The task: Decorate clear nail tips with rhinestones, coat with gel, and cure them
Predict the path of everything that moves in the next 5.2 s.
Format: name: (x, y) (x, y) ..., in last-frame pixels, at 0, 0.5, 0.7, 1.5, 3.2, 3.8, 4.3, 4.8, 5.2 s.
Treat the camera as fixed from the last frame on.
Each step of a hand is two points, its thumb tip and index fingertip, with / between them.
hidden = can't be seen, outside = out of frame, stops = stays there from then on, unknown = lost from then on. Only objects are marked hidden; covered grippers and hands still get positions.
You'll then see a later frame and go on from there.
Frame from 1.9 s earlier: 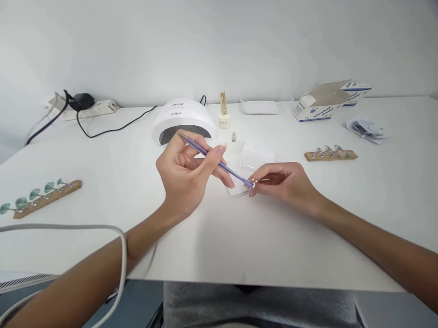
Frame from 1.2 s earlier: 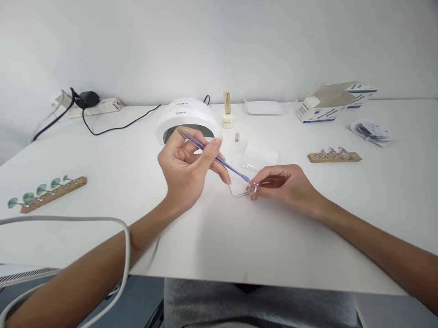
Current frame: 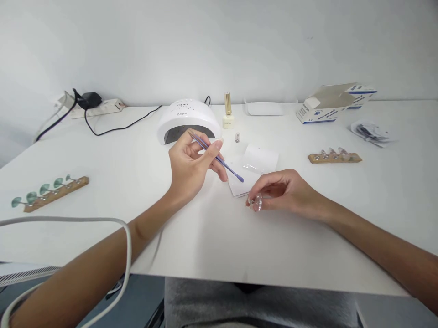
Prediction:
purple tweezers: (218, 159) (219, 160) (223, 166) (224, 177) (224, 178) (223, 180) (224, 180) (222, 175) (223, 182)
nail tip on clear stand: (256, 201) (252, 202) (263, 177) (379, 144) (351, 152) stops
white sheet in glossy sleeve: (261, 159) (261, 159) (261, 159) (261, 159) (261, 159) (261, 159) (261, 159) (261, 159) (262, 150)
left hand: (224, 142)/(210, 147) (226, 142)/(210, 147) (227, 146)/(215, 150) (231, 156)/(222, 162) (233, 160)/(224, 163) (238, 162)/(225, 162) (237, 162)/(226, 163) (237, 161)/(226, 161) (233, 161)/(226, 164)
right hand: (256, 207)/(252, 200) (256, 208)/(251, 203) (266, 183)/(261, 180) (377, 142)/(372, 142) (397, 134)/(384, 140) unknown

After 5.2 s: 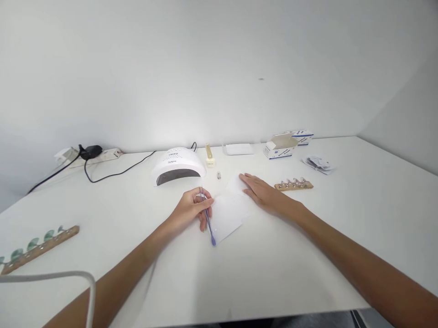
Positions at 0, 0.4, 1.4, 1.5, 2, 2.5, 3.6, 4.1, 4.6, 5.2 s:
purple tweezers: (207, 218) (205, 218) (201, 203) (207, 197) (213, 209) stops
white sheet with sparse nail stickers: (225, 220) (225, 220) (219, 210) (221, 210) (222, 213) (221, 213) (220, 215) stops
left hand: (215, 198)/(210, 201) (213, 199)/(210, 200) (209, 191)/(207, 191) (212, 196)/(208, 200) (216, 209)/(217, 213) (214, 210)/(214, 214) stops
right hand: (246, 189)/(240, 176) (243, 190)/(235, 185) (232, 207)/(225, 207) (231, 207)/(225, 207) (230, 205)/(229, 213) (229, 204)/(223, 206) stops

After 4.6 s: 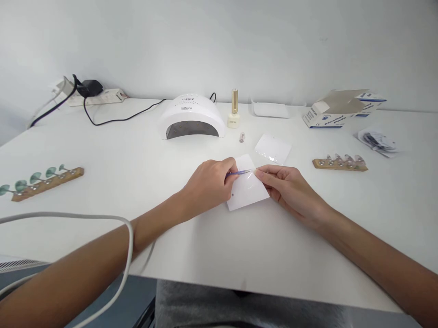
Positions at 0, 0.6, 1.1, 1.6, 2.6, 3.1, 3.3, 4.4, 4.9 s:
left hand: (234, 176)/(232, 182) (234, 175)/(232, 182) (235, 176)/(233, 181) (235, 176)/(232, 182) (235, 176)/(233, 182) (237, 172)/(234, 180) (238, 173)/(235, 180) (241, 174)/(237, 179) (241, 168)/(238, 175)
right hand: (257, 170)/(248, 173) (259, 169)/(247, 173) (257, 171)/(246, 173) (256, 171)/(246, 173) (257, 171)/(247, 172) (255, 178)/(251, 179) (256, 177)/(248, 176) (256, 177)/(256, 184) (257, 174)/(256, 165)

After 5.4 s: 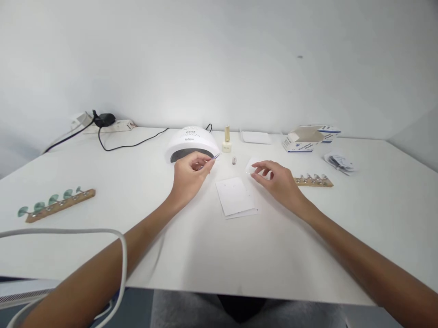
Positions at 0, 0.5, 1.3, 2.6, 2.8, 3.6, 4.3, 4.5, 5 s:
purple tweezers: (204, 163) (202, 162) (216, 179) (221, 195) (220, 195) (216, 192) (219, 174) stops
nail tip on clear stand: (234, 160) (233, 160) (246, 189) (246, 195) stops
left hand: (215, 161)/(212, 163) (213, 160)/(212, 163) (227, 176)/(226, 181) (233, 193)/(231, 198) (233, 193)/(230, 199) (231, 189)/(229, 194) (226, 165)/(215, 165) (225, 169)/(220, 166) (227, 173)/(223, 173)
right hand: (253, 173)/(252, 168) (233, 163)/(234, 160) (245, 190)/(247, 190) (249, 197)/(248, 198) stops

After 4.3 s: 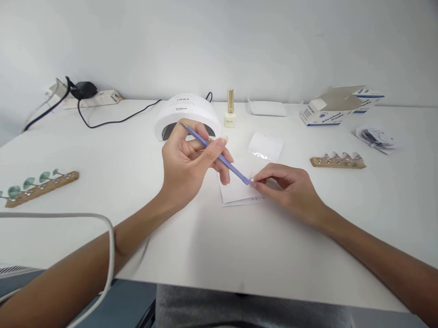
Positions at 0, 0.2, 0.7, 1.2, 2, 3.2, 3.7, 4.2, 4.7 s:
purple tweezers: (215, 153) (217, 151) (219, 155) (216, 154) (206, 146) (207, 147) (208, 148) (207, 147) (196, 140)
nail tip on clear stand: (251, 181) (252, 179) (254, 179) (257, 179) (259, 179) (243, 231) (242, 222) stops
white sheet with sparse nail stickers: (238, 183) (238, 183) (238, 183) (238, 183) (238, 183) (238, 183) (239, 181) (242, 172) (271, 136)
left hand: (225, 140)/(209, 140) (224, 145)/(217, 140) (227, 151)/(220, 151) (225, 150)/(217, 149) (216, 141)/(207, 142) (215, 141)/(206, 140) (217, 141)/(207, 141) (215, 140)/(206, 140) (205, 131)/(193, 134)
right hand: (255, 183)/(253, 184) (254, 183)/(254, 184) (255, 182)/(256, 183) (257, 180)/(256, 182) (256, 183)/(256, 181) (242, 235)/(241, 234) (252, 214)/(243, 213) (259, 192)/(246, 170) (299, 151)/(290, 141)

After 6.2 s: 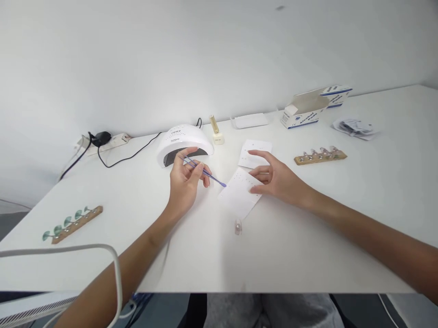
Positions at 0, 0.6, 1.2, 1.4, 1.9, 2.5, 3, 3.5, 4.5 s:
purple tweezers: (204, 171) (197, 172) (211, 175) (215, 180) (214, 178) (218, 183) (218, 182) (220, 188) hidden
white sheet with rows of rhinestone stickers: (242, 192) (244, 174) (242, 177) (244, 189) (248, 193) (249, 195) (247, 193) (249, 194) (250, 195)
left hand: (205, 164)/(198, 151) (198, 160)/(196, 144) (222, 173)/(222, 176) (227, 179)/(223, 186) (223, 177)/(229, 179) (230, 183)/(229, 185) (227, 183)/(226, 186) (226, 186)/(228, 189) unknown
right hand: (251, 190)/(247, 155) (255, 167)/(251, 163) (251, 174)/(251, 168) (246, 183)/(241, 174) (246, 179)/(242, 176) (247, 177)/(239, 176) (246, 179)/(240, 173) stops

